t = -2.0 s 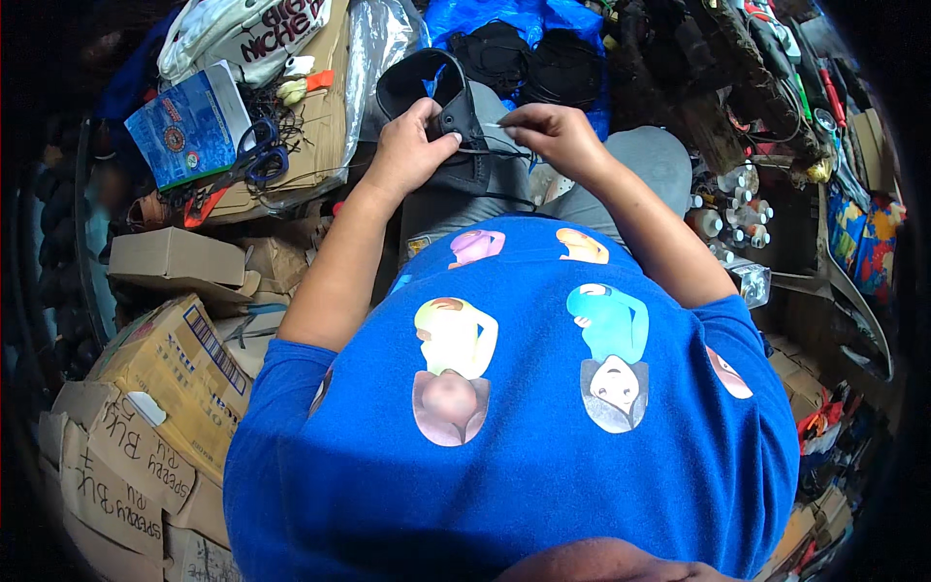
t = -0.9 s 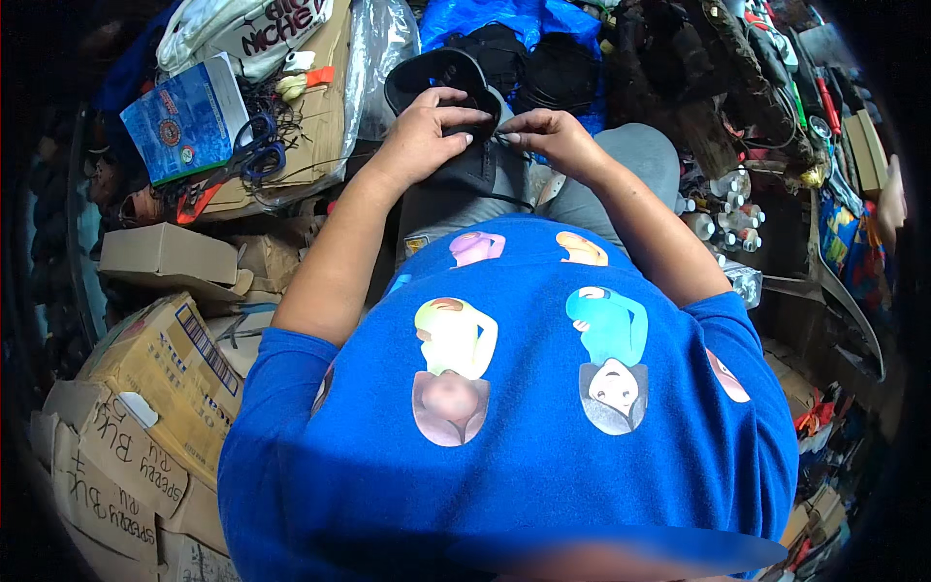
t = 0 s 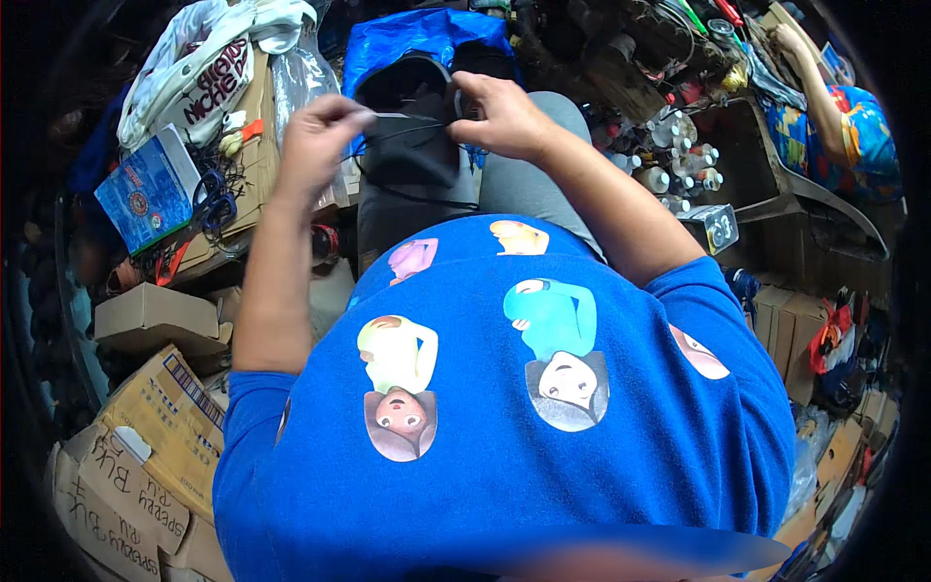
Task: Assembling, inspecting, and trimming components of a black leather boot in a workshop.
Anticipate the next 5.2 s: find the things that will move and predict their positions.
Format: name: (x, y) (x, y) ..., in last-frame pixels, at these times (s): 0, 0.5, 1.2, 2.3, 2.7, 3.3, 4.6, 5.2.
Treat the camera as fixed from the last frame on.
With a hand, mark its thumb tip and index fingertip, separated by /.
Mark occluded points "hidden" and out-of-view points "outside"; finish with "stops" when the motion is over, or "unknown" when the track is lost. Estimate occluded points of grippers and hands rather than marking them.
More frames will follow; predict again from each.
black leather shoe upper: (412, 128) (475, 159) (478, 171) stops
needle with black thread: (384, 116) (447, 111) hidden (570, 88) (575, 88) (585, 133) (620, 105) (562, 39)
left hand: (370, 117)/(369, 119) (428, 114)/(425, 98) (506, 159)/(491, 134) (558, 62)/(554, 48) (562, 72)/(558, 61) (559, 136)/(561, 139) (594, 55)/(587, 54) (488, 0)/(524, 11)
right hand: (455, 129)/(456, 98) (490, 153)/(477, 92) (526, 192)/(508, 178) (610, 136)/(600, 120) (592, 109)/(588, 91) (620, 140)/(613, 126) (668, 96)/(651, 90) (585, 61)/(581, 49)

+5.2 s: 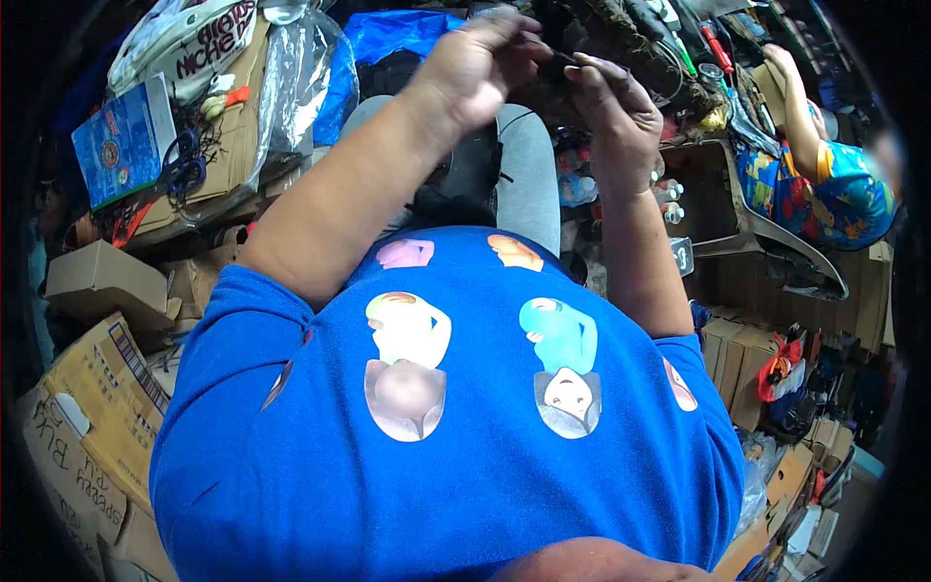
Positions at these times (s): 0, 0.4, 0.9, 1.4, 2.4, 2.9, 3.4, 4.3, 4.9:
needle with black thread: (561, 58) (326, 143) (537, 174) (589, 112) (530, 89) (598, 196) hidden hidden (550, 206)
blue-handled scissors: (177, 175) (177, 175) (177, 175) (177, 175) (177, 175) (177, 175) (179, 168) (149, 130) (508, 125)
left hand: (500, 10)/(531, 27) (249, 89)/(254, 106) outside (549, 99)/(536, 154) (365, 22)/(387, 25) (260, 133)/(272, 133) (145, 205)/(143, 182) (134, 173)/(125, 160) (461, 121)/(438, 112)
right hand: (579, 82)/(578, 70) (639, 195)/(634, 214) (657, 98)/(639, 80) (635, 131)/(620, 135) (649, 110)/(617, 105) (662, 201)/(644, 202) (730, 189)/(718, 174) (665, 146)/(662, 124) (550, 140)/(535, 99)

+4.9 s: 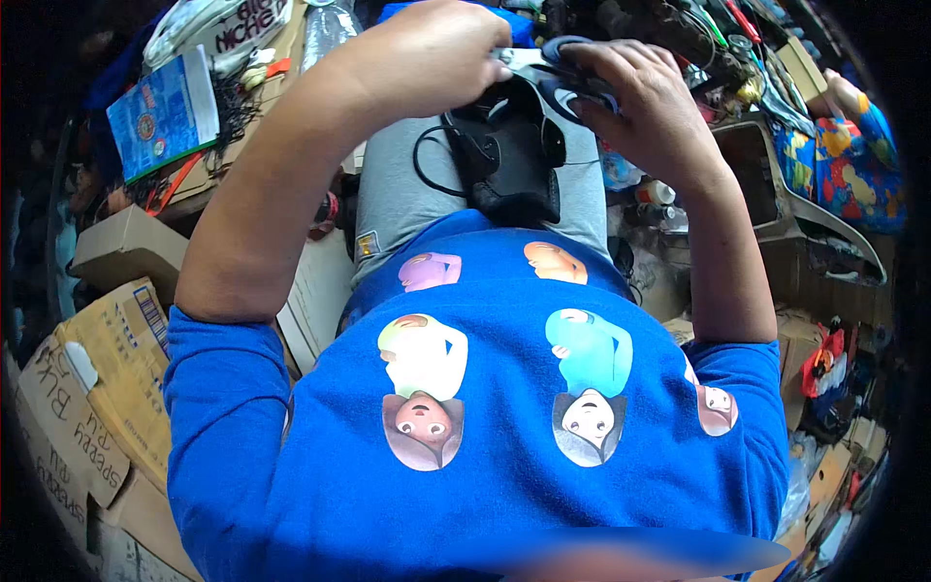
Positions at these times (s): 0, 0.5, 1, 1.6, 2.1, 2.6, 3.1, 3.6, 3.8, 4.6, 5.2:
needle with black thread: (599, 157) (635, 157) (650, 201) (424, 149) (402, 151) (392, 149) (348, 180) (301, 200) (246, 180) (299, 127) (322, 92)
blue-handled scissors: (550, 76) (691, 163) (706, 175) (621, 249) (589, 218) (571, 209) (469, 69) (240, 134) (227, 137) stops
left hand: (503, 66)/(478, 62) (573, 115)/(554, 92) (631, 225)/(667, 196) (402, 135)/(395, 103) (523, 180)/(521, 169) (513, 180)/(510, 175) (360, 181)/(359, 169) (303, 220)/(298, 201) (251, 188)/(219, 164) (274, 114)/(278, 96) (284, 73)/(277, 86)
right hand: (593, 91)/(575, 47) (678, 186)/(674, 181) (709, 185)/(686, 180) (641, 274)/(623, 266) (597, 231)/(590, 244) (570, 227)/(575, 234) (524, 105)/(497, 72) (274, 117)/(262, 106) (256, 118)/(248, 99) (285, 114)/(297, 123) (321, 39)/(304, 50)

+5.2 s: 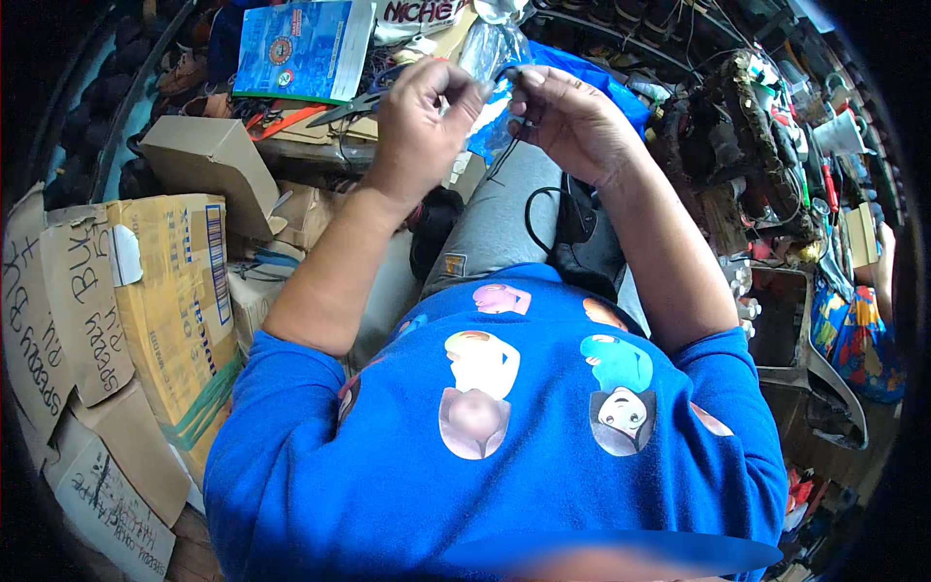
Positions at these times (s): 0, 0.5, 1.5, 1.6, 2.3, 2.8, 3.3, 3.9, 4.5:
black leather shoe upper: (586, 233) (586, 233) (586, 233) (586, 233) (586, 233) (565, 147) (457, 197) (439, 223) (445, 212)
needle with black thread: (512, 124) (510, 118) (521, 142) (524, 141) (674, 223) (734, 270) (733, 252) (654, 214) (510, 168)
left hand: (488, 89)/(472, 94) (491, 88)/(495, 81) (514, 112)/(518, 109) (516, 126)/(519, 117) (626, 184)/(673, 195) (523, 112)/(537, 92) (425, 211)/(420, 201) (422, 242)/(412, 235) (425, 242)/(410, 227)
right hand: (535, 82)/(511, 79) (511, 101)/(506, 95) (541, 122)/(524, 117) (545, 123)/(528, 120) (843, 218)/(824, 193) (799, 237)/(786, 213) (786, 226)/(774, 210) (677, 156)/(660, 148) (574, 102)/(532, 103)

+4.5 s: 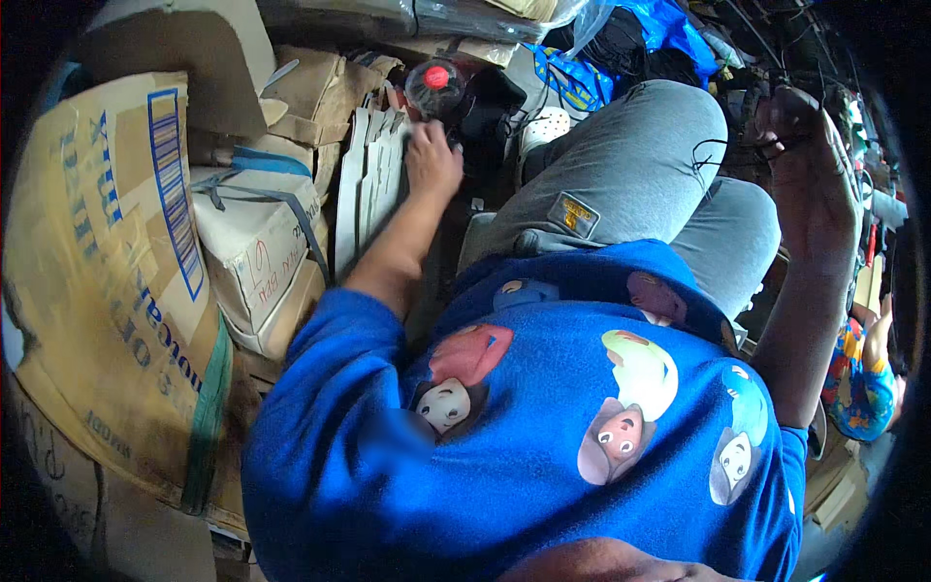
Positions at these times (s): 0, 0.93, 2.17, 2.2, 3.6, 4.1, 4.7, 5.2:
needle with black thread: (735, 148) (760, 205) (721, 222) stops
black leather shoe upper: hidden hidden (628, 295) (634, 297) (778, 105) (690, 80) (709, 104) (715, 93)
left hand: (456, 146)/(439, 125) (704, 169)/(697, 166) (701, 131)/(707, 120) (714, 137)/(720, 125) (786, 140)/(787, 125) (720, 78)/(731, 97) (723, 153)/(719, 132) (715, 230)/(717, 179)
right hand: (828, 136)/(776, 87) (823, 259)/(812, 226) (611, 320)/(612, 314) (619, 320)/(620, 315) (790, 149)/(783, 148) (697, 112)/(705, 111) (743, 156)/(736, 153) (754, 194)/(741, 182)

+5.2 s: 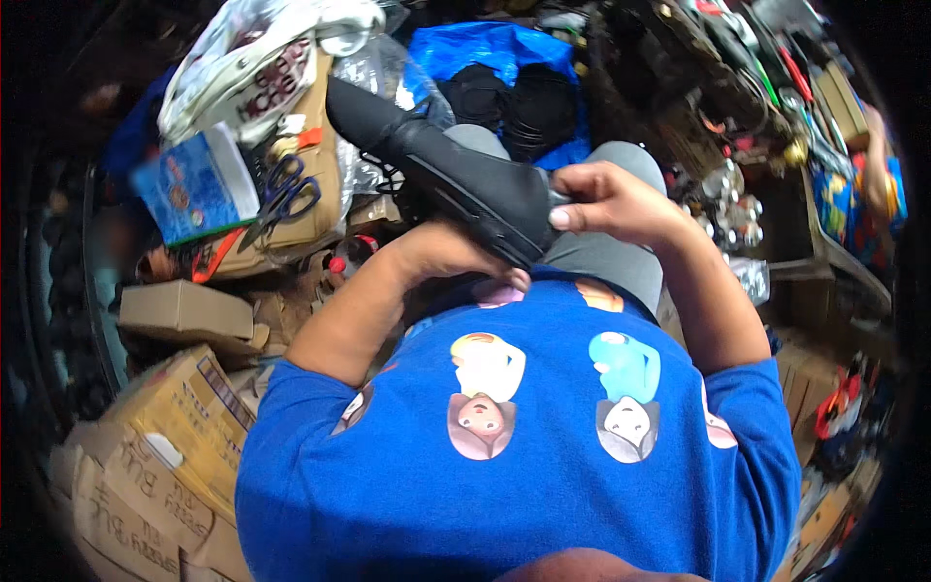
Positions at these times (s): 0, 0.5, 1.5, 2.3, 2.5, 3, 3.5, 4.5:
needle with black thread: (611, 239) (611, 239) (611, 239) (611, 239) (611, 239) (639, 218) (651, 198) (657, 167)
black leather shoe upper: (454, 175) (481, 202) (480, 166) (448, 242) (577, 118) (584, 96) (586, 111) (577, 153)
left hand: (521, 293)/(535, 228) (516, 373)/(575, 286) (519, 296)/(538, 231) (488, 392)/(509, 370) (647, 13)/(646, 18) (581, 76)/(592, 90) (550, 63)/(598, 96) (575, 91)/(608, 130)
right hand: (552, 227)/(548, 218) (578, 264)/(591, 273) (595, 192)/(589, 204) (615, 348)/(622, 306) (656, 6)/(619, 9) (627, 230)/(625, 203) (652, 200)/(647, 191) (671, 182)/(660, 163)

